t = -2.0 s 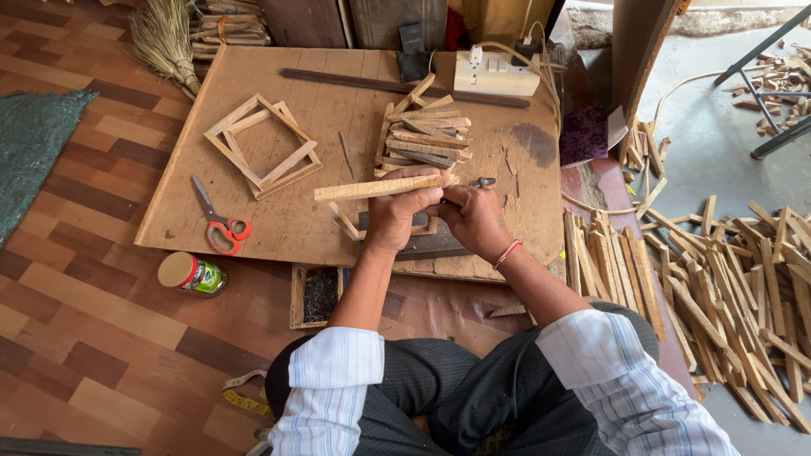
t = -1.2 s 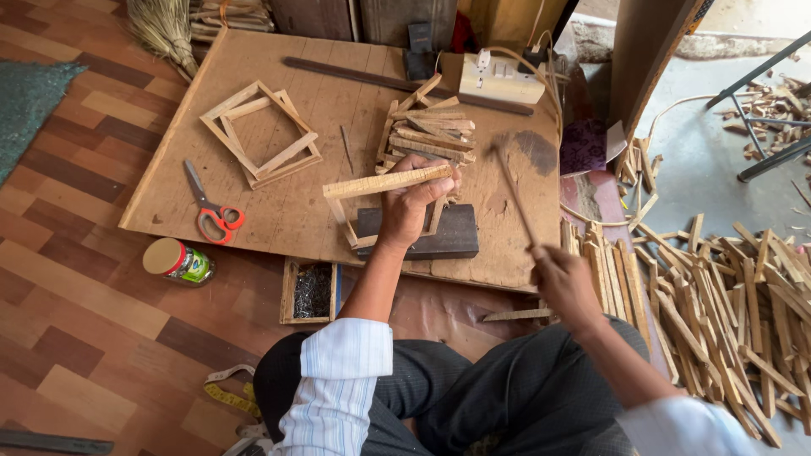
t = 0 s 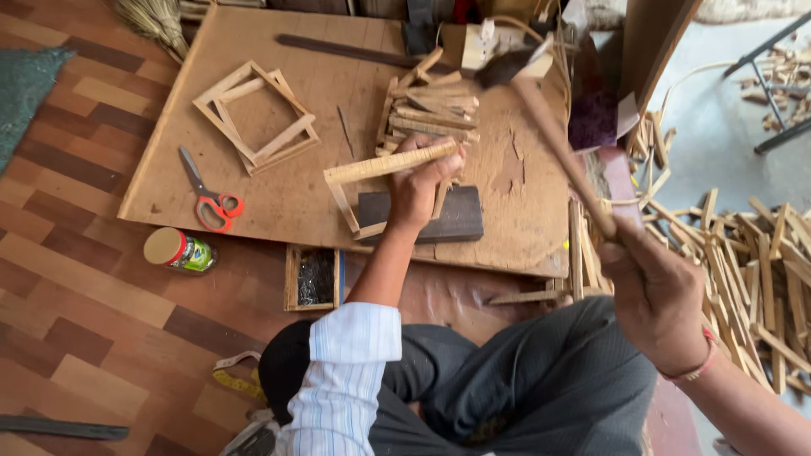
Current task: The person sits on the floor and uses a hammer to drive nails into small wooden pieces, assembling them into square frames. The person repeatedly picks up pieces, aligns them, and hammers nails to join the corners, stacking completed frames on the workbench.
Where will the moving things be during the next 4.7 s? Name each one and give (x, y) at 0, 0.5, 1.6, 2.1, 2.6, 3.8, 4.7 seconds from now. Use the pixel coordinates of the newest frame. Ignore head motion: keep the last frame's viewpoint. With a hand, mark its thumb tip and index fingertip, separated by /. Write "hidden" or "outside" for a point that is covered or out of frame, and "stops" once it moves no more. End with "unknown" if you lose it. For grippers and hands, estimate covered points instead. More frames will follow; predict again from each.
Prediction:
wooden-handled hammer: (564, 155) (548, 175) (515, 231) (515, 231) (515, 231) (558, 173) (572, 156)
square wooden frame: (390, 195) (393, 194) (389, 175) (384, 181) (379, 190) (387, 196) (388, 196)
left hand: (453, 158)/(447, 151) (457, 161)/(452, 146) (435, 167)/(434, 152) (426, 170)/(426, 159) (428, 177)/(429, 161) (446, 167)/(434, 165) (447, 164)/(435, 159)
right hand: (595, 245)/(592, 220) (579, 243)/(569, 235) (435, 191)/(455, 170) (427, 196)/(439, 194) (425, 194)/(439, 193) (603, 254)/(599, 228) (594, 241)/(589, 217)

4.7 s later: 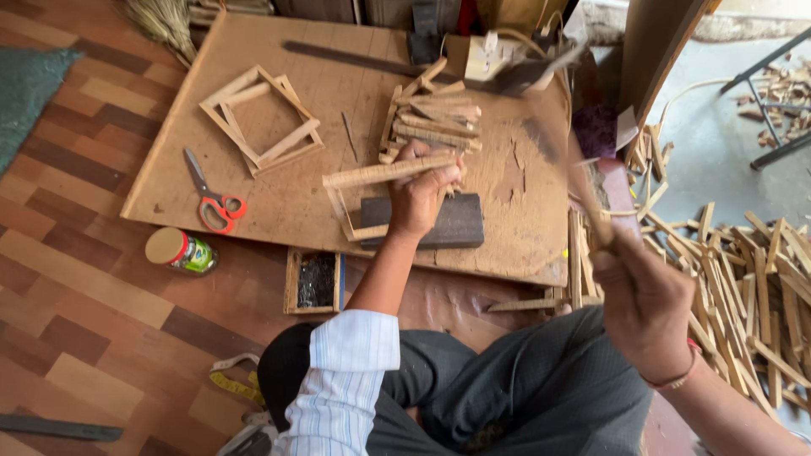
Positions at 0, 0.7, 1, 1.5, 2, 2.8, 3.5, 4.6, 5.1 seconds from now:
wooden-handled hammer: (573, 165) (532, 216) (515, 236) (501, 245) (501, 245) (501, 245) (501, 245) (542, 197) (545, 189)
square wooden frame: (390, 200) (386, 187) (325, 140) (259, 117) stops
short pale wooden stick: hidden hidden hidden hidden (442, 167) (407, 188) (378, 179) (388, 181) (380, 179)
long wooden stick: hidden hidden hidden hidden hidden (498, 198) (436, 196) stops
left hand: (450, 170)/(439, 165) (462, 158)/(453, 153) (374, 179)/(369, 153) (392, 170)/(408, 150) (442, 198)/(440, 193) (472, 201)/(465, 181) (434, 183)/(436, 165) (449, 176)/(441, 168) (439, 175)/(433, 167)
right hand: (594, 249)/(589, 224) (540, 257)/(533, 258) (509, 259)/(505, 261) (515, 256)/(518, 249) (575, 253)/(590, 253) (480, 221)/(490, 200) (416, 210)/(427, 200) (567, 265)/(565, 246) (586, 265)/(587, 240)

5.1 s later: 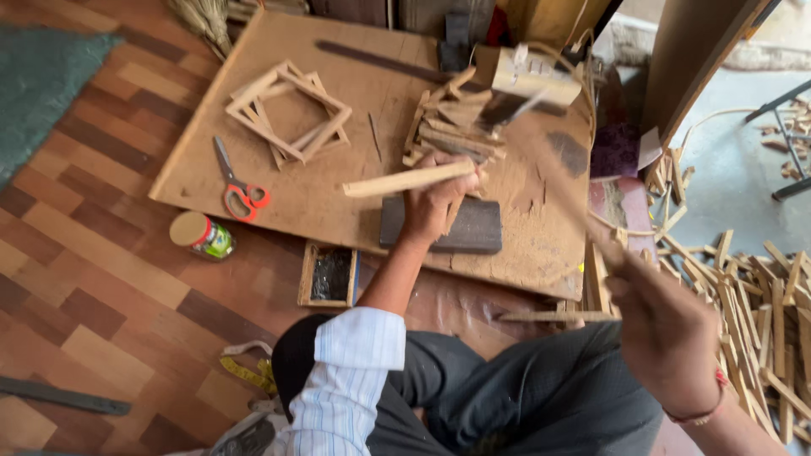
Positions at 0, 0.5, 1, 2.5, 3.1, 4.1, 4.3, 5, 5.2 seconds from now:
wooden-handled hammer: (570, 200) (540, 218) (541, 216) (505, 257) stops
short pale wooden stick: (408, 179) (407, 183) (403, 182) (556, 196) stops
long wooden stick: (455, 203) (456, 203) (455, 204) (532, 138) stops
short wooden stick: hidden hidden hidden (437, 174) (418, 161) (412, 172) stops
long brown wooden stick: hidden hidden hidden hidden (509, 205) (460, 202) stops
left hand: (467, 178)/(462, 170) (468, 176)/(463, 169) (467, 178)/(464, 169) (447, 200)/(438, 185) (463, 188)/(465, 169) (471, 179)/(469, 161) (468, 186)/(470, 168) stops
right hand: (610, 278)/(613, 252) (592, 285)/(594, 256) (584, 281)/(585, 262) (595, 266)/(600, 260) (512, 218)/(515, 198) (462, 200)/(466, 190) (461, 202)/(469, 193) stops

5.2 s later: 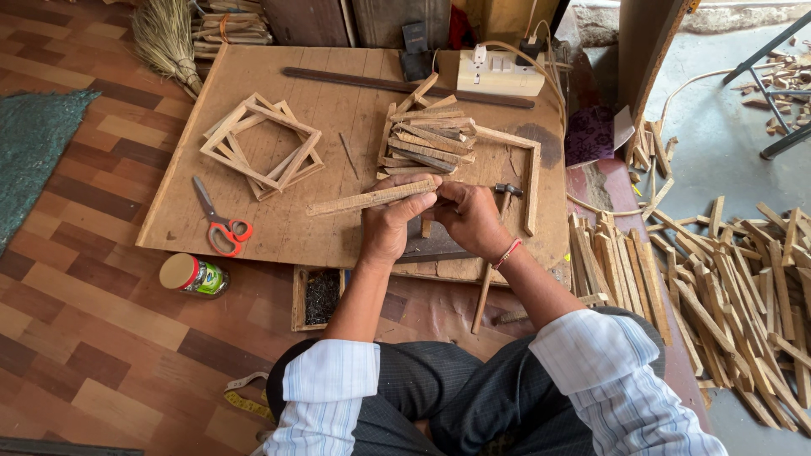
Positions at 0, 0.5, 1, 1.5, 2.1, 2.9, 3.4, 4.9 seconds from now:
wooden-handled hammer: (492, 256) (494, 251) (525, 211) (547, 178) (534, 184) (506, 252) stops
short pale wooden stick: (532, 191) (532, 191) (532, 191) (532, 191) (532, 191) (532, 191) (580, 160) (402, 239)
long wooden stick: (502, 137) (502, 137) (502, 137) (502, 137) (502, 137) (502, 137) (519, 127) (340, 218)
short wooden stick: (373, 198) (375, 195) (375, 197) (374, 197) (375, 196) (412, 212) (407, 219) (378, 185)
long brown wooden stick: (427, 213) (426, 212) (422, 213) (422, 213) (423, 213) (379, 141) (448, 166) (433, 215)
left hand: (426, 197)/(428, 179) (425, 188)/(425, 179) (427, 187)/(424, 181) (429, 187)/(426, 179) (428, 185)/(424, 178) (407, 183)/(428, 183) (393, 173)/(399, 163) (431, 197)/(434, 180)
right hand: (425, 213)/(435, 207) (462, 276)/(491, 248) (549, 276)/(547, 254) (589, 269)/(583, 239) (564, 275)/(565, 246) (510, 239)/(527, 232) (587, 145)/(586, 147) (427, 216)/(435, 209)

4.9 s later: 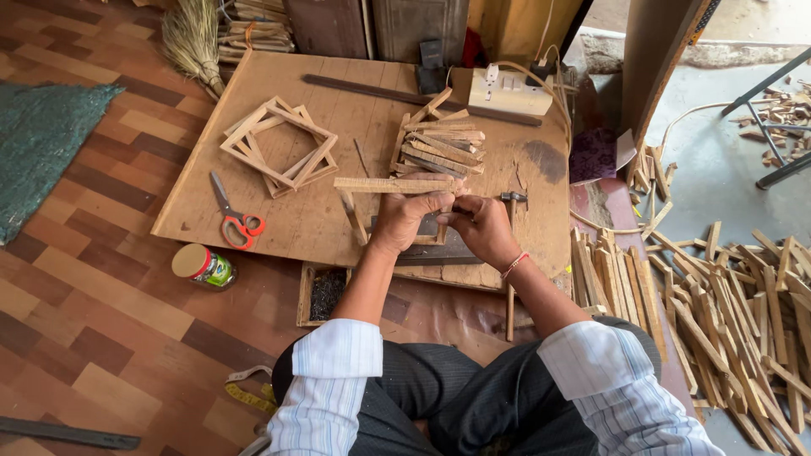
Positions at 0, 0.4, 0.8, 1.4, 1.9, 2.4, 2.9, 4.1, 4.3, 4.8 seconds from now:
wooden-handled hammer: (511, 258) (511, 258) (511, 258) (530, 206) (532, 210) (515, 220) (537, 221) (513, 277) stops
short pale wooden stick: (412, 241) (413, 240) (405, 248) (397, 252) (398, 253) (400, 253) (403, 254) (396, 182) (392, 182) (388, 183)
long wooden stick: (354, 217) (353, 221) (353, 233) (353, 240) (354, 243) (353, 245) (352, 244) (446, 211) stops
short wooden stick: (394, 185) (393, 189) (396, 192) (396, 198) (400, 199) (396, 201) (397, 199) (403, 232) stops
long brown wooden stick: (445, 217) (444, 218) (446, 215) (443, 218) (444, 220) (443, 218) (445, 219) (353, 211) (350, 216) (348, 218)
left hand: (445, 198)/(448, 183) (445, 198)/(451, 182) (450, 193)/(444, 189) (449, 193)/(445, 185) (454, 193)/(448, 190) (452, 192)/(446, 188) (452, 191)/(448, 185) (443, 189)/(437, 178) (441, 185)/(431, 175) (438, 188)/(430, 175)
right hand: (439, 218)/(446, 213) (438, 215)/(444, 208) (484, 244)/(501, 227) (562, 267)/(559, 253) (594, 270)/(587, 247) (586, 280)/(568, 255) (580, 281)/(580, 267) (445, 202)/(446, 186) (442, 201)/(445, 187) (440, 200)/(440, 182)

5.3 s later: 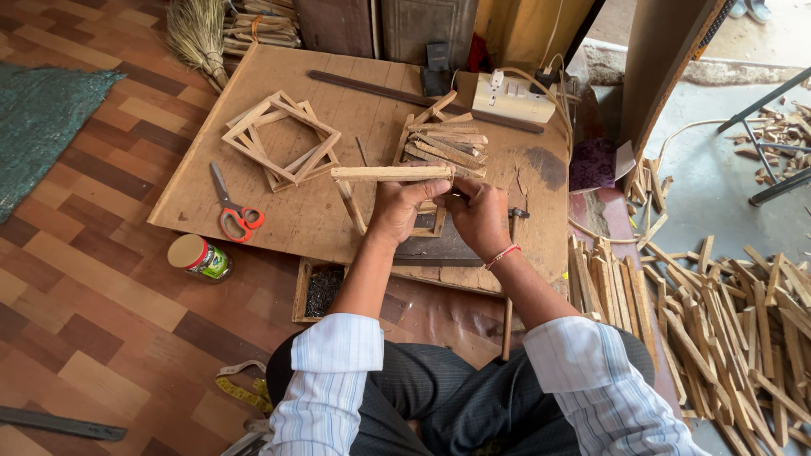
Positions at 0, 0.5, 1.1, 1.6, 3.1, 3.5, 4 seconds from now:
wooden-handled hammer: (512, 279) (512, 279) (511, 274) (521, 208) (536, 206) (528, 265) (519, 268)
short pale wooden stick: (392, 174) (392, 176) (392, 184) (392, 188) (391, 182) (423, 147) (323, 142)
long wooden stick: (442, 208) (441, 209) (441, 207) (438, 209) (440, 205) (350, 126) (308, 102)
short wooden stick: (402, 232) (400, 232) (399, 244) (394, 246) (395, 243) (310, 192) (253, 106)
long brown wooden stick: (350, 205) (350, 206) (350, 229) (349, 232) (348, 225) (384, 212) (265, 146)
left hand: (443, 184)/(443, 168) (444, 185)/(446, 171) (444, 182)/(441, 174) (447, 182)/(440, 179) (448, 177)/(448, 171) (450, 197)/(432, 165) (381, 173)/(388, 153)
right hand: (445, 196)/(442, 183) (444, 196)/(446, 190) (497, 294)/(521, 271) (566, 270)/(562, 253) (562, 265)/(553, 263) (524, 278)/(521, 276) (535, 270)/(536, 265)

